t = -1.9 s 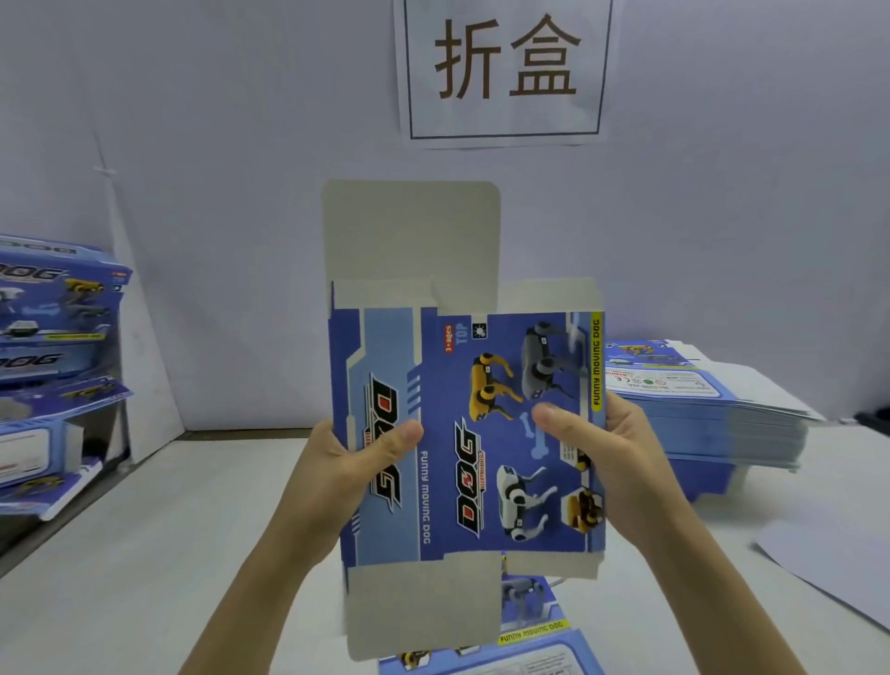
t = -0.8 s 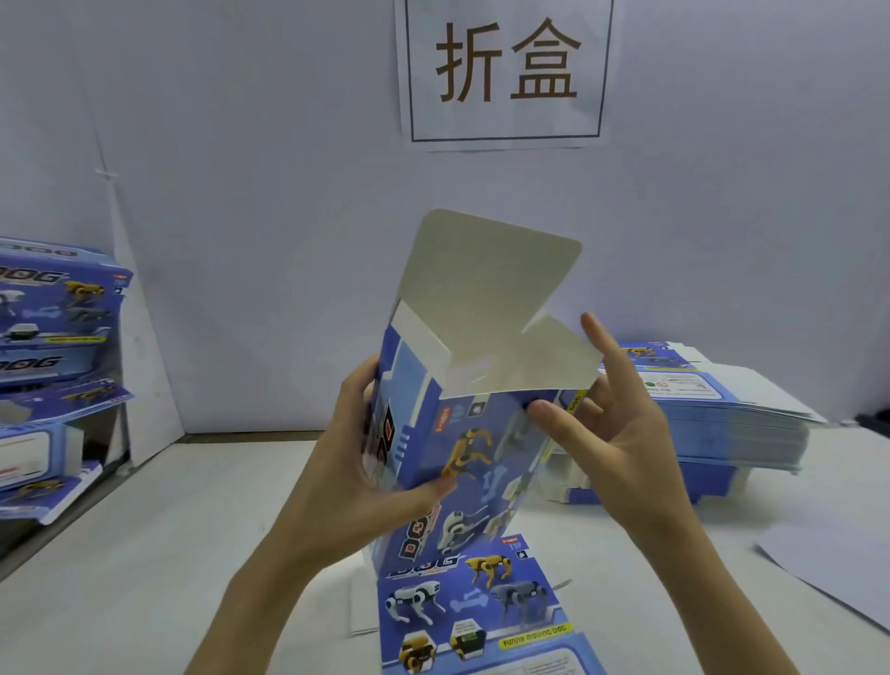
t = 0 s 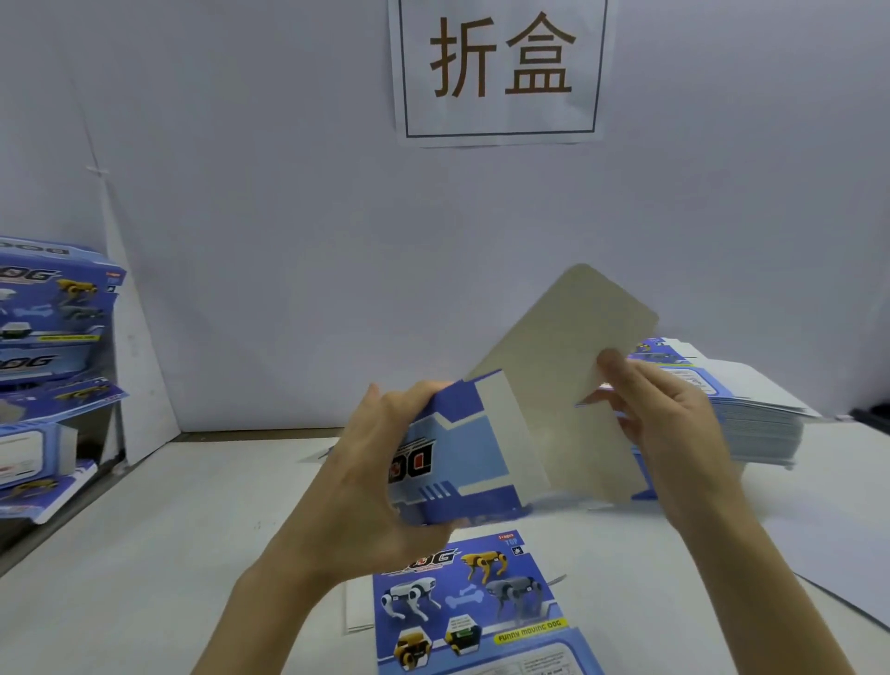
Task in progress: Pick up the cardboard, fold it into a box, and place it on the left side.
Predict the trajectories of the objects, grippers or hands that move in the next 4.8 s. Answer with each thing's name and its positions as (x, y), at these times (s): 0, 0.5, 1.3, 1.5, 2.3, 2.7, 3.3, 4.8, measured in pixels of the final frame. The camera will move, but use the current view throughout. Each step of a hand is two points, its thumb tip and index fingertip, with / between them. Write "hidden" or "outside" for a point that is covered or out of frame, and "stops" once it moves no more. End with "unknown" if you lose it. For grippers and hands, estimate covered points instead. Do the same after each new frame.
blue robot dog cardboard box: (501, 438) (506, 481) (476, 411) (501, 428) (487, 428) (485, 421) (466, 444) (488, 430)
left hand: (471, 523)/(452, 384) (451, 541)/(464, 410) (471, 485)/(428, 370) (493, 509)/(476, 388) (464, 472)/(421, 360) (449, 446)/(450, 389) (367, 422)/(381, 438) (496, 532)/(413, 334)
right hand: (600, 350)/(582, 388) (562, 395)/(544, 420) (573, 389)/(562, 374) (585, 388)/(588, 396) (564, 418)/(586, 458) (557, 401)/(565, 447) (528, 447)/(533, 460) (541, 399)/(511, 398)

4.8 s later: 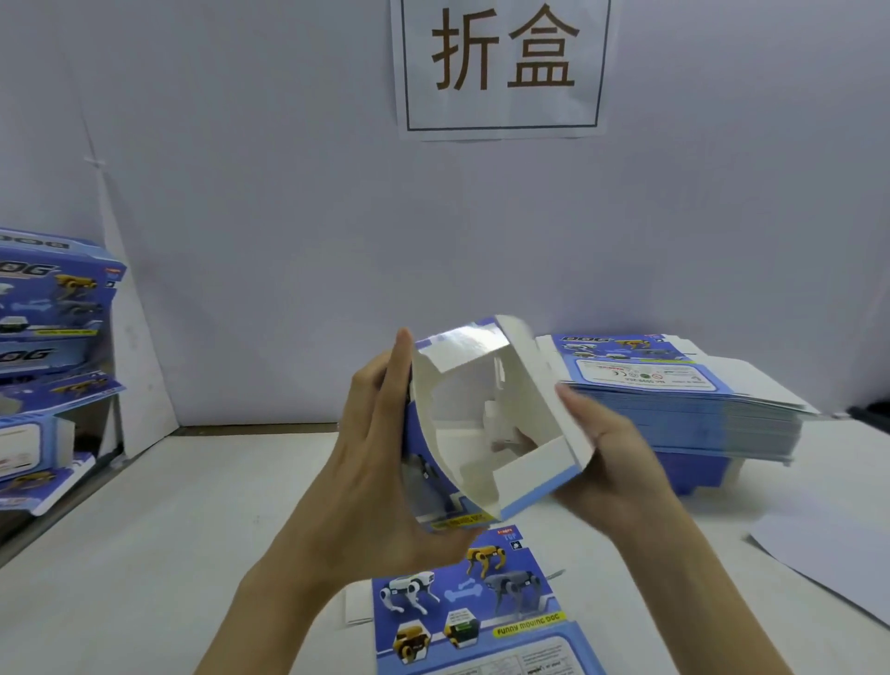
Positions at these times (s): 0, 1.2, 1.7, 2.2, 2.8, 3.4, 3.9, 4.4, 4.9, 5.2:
blue robot dog cardboard box: (489, 425) (451, 430) (421, 429) (408, 433) (403, 430) (391, 423) (398, 416) (410, 430) (439, 447) (425, 439)
left hand: (497, 526)/(414, 328) (495, 514)/(441, 348) (497, 497)/(425, 336) (486, 490)/(402, 325) (467, 472)/(389, 327) (472, 470)/(384, 321) (461, 484)/(384, 311) (493, 511)/(461, 339) (521, 546)/(486, 349) (503, 521)/(439, 333)
right hand: (542, 394)/(512, 393) (553, 370)/(534, 348) (508, 388)/(495, 327) (480, 442)/(461, 350) (442, 453)/(446, 348) (424, 455)/(430, 355) (497, 386)/(456, 350) (474, 468)/(472, 371) (519, 480)/(487, 392) (519, 451)/(487, 361)

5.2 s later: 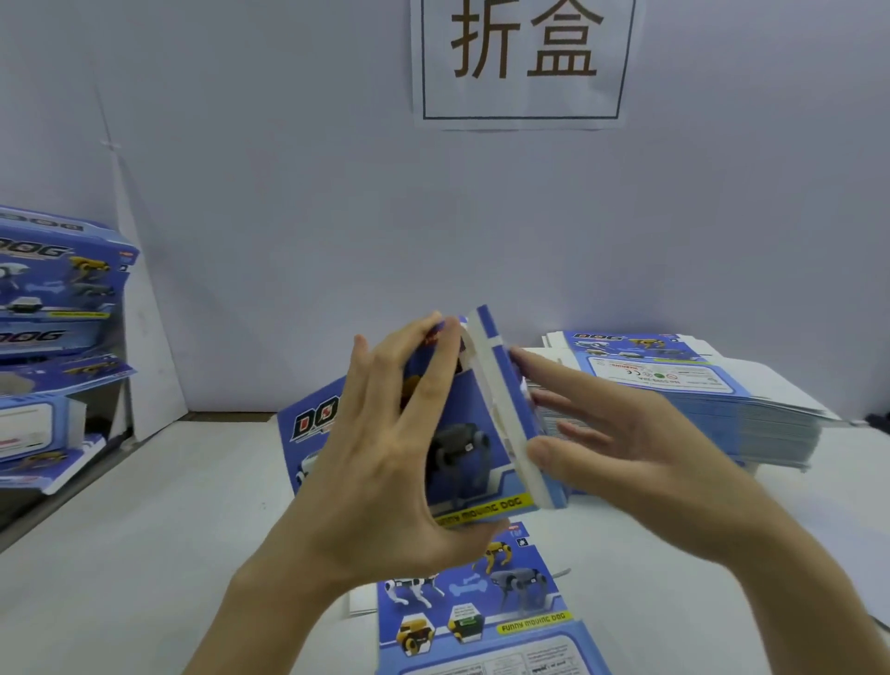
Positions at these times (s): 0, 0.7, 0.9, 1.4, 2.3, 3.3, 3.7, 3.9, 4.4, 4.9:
blue robot dog cardboard box: (438, 431) (434, 433) (425, 419) (432, 438) (427, 436) (460, 495) (456, 501) (453, 497) (451, 502) (455, 513)
left hand: (515, 518)/(455, 324) (538, 502)/(448, 325) (508, 475)/(417, 314) (525, 515)/(456, 332) (517, 515)/(457, 329) (447, 470)/(405, 371) (429, 443)/(410, 394) (422, 442)/(412, 399) (374, 425)/(388, 380) (395, 493)/(387, 451)
right hand: (535, 447)/(504, 354) (514, 408)/(477, 314) (487, 441)/(465, 326) (488, 444)/(482, 316) (462, 466)/(482, 311) (517, 392)/(508, 369) (532, 425)/(522, 401) (501, 440)/(515, 401) (517, 452)/(499, 423) (515, 473)/(499, 426)

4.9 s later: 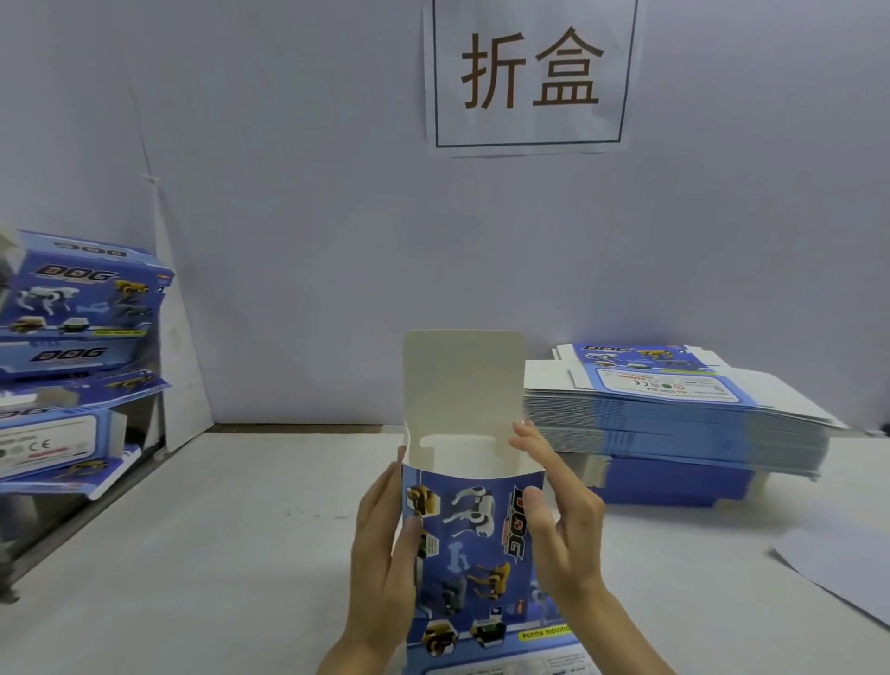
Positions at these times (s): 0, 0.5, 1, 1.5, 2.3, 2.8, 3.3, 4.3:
blue robot dog cardboard box: (470, 515) (479, 539) (485, 550) (489, 541) (486, 534) (437, 479) (440, 469) (408, 417)
left hand: (414, 496)/(406, 457) (472, 576)/(451, 502) (477, 579)/(456, 508) (477, 579)/(456, 512) (480, 576)/(452, 509) (420, 488)/(426, 483) (410, 475)/(426, 503) (366, 439)/(377, 464)
right hand: (526, 477)/(510, 433) (534, 368)/(544, 331) (503, 464)/(511, 477) (509, 381)/(497, 367) (489, 363)/(481, 365) (578, 378)/(574, 345) (471, 480)/(501, 407) (495, 456)/(497, 414)

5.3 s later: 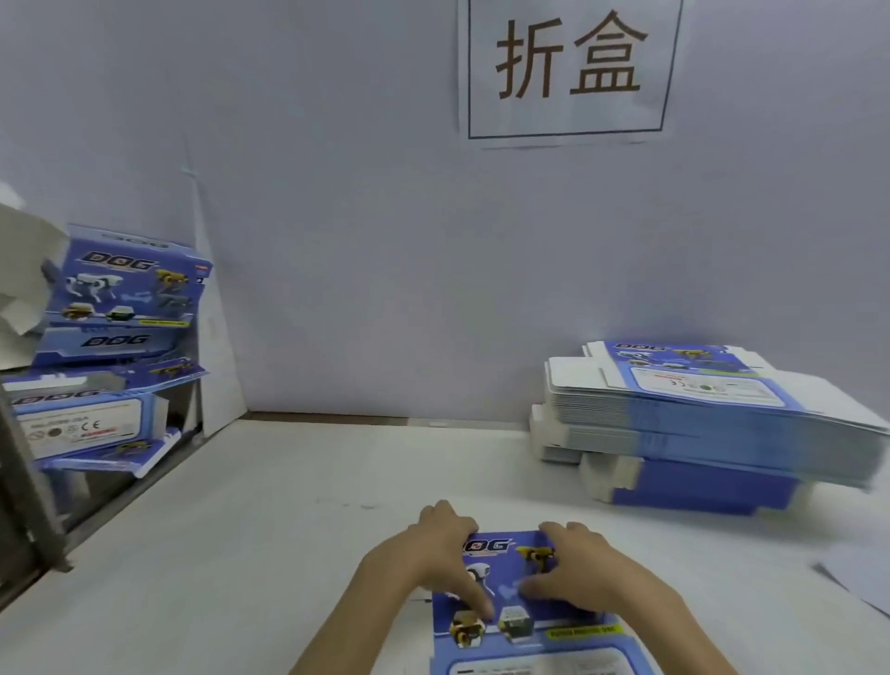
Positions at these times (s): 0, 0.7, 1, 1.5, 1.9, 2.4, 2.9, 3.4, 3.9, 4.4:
blue robot dog cardboard box: (526, 612) (510, 365) (529, 354) (561, 383) (576, 373) (555, 379) (576, 402) (554, 426) (559, 422) (563, 411)
left hand: (499, 610)/(478, 536) (434, 394)/(411, 370) (481, 433)/(476, 403) (580, 490)/(561, 408) (505, 445)/(493, 361) (522, 413)/(496, 398) (500, 463)/(490, 428) (459, 410)/(450, 401) (460, 401)/(438, 394) (532, 433)/(466, 344)
right hand: (511, 584)/(533, 532) (551, 427)/(558, 392) (539, 434)/(599, 348) (517, 441)/(538, 366) (598, 425)/(586, 331) (550, 424)/(528, 379) (588, 413)/(578, 414) (585, 417)/(567, 423) (603, 412)/(572, 408) (595, 390)/(546, 404)

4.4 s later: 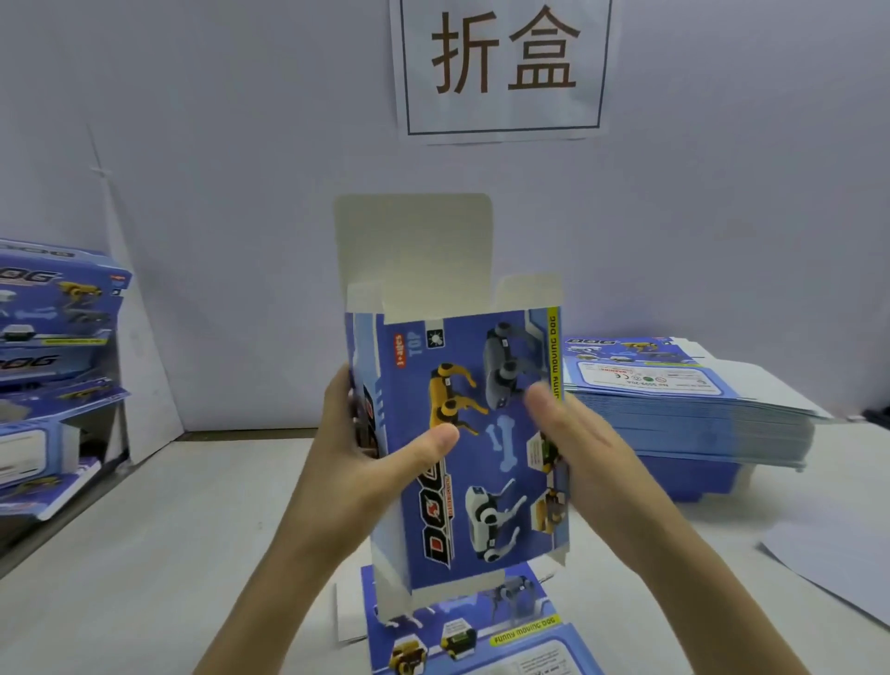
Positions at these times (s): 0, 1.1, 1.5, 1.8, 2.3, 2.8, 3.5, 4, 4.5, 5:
blue robot dog cardboard box: (459, 438) (492, 438) (485, 492) (446, 427) (458, 443) (486, 428) (471, 428) (496, 429) (443, 428) (461, 439)
left hand: (467, 446)/(399, 352) (449, 534)/(423, 391) (455, 507)/(471, 436) (453, 489)/(416, 363) (475, 503)/(432, 375) (473, 530)/(446, 394) (449, 526)/(423, 379) (469, 437)/(451, 375) (359, 415)/(373, 452) (401, 417)/(393, 455)
right hand: (532, 394)/(489, 409) (621, 350)/(571, 358) (541, 430)/(521, 458) (563, 394)/(560, 375) (565, 375)/(544, 366) (602, 358)/(533, 357) (521, 431)/(506, 446) (562, 422)/(551, 452) (510, 422)/(522, 469) (507, 414)/(522, 445)

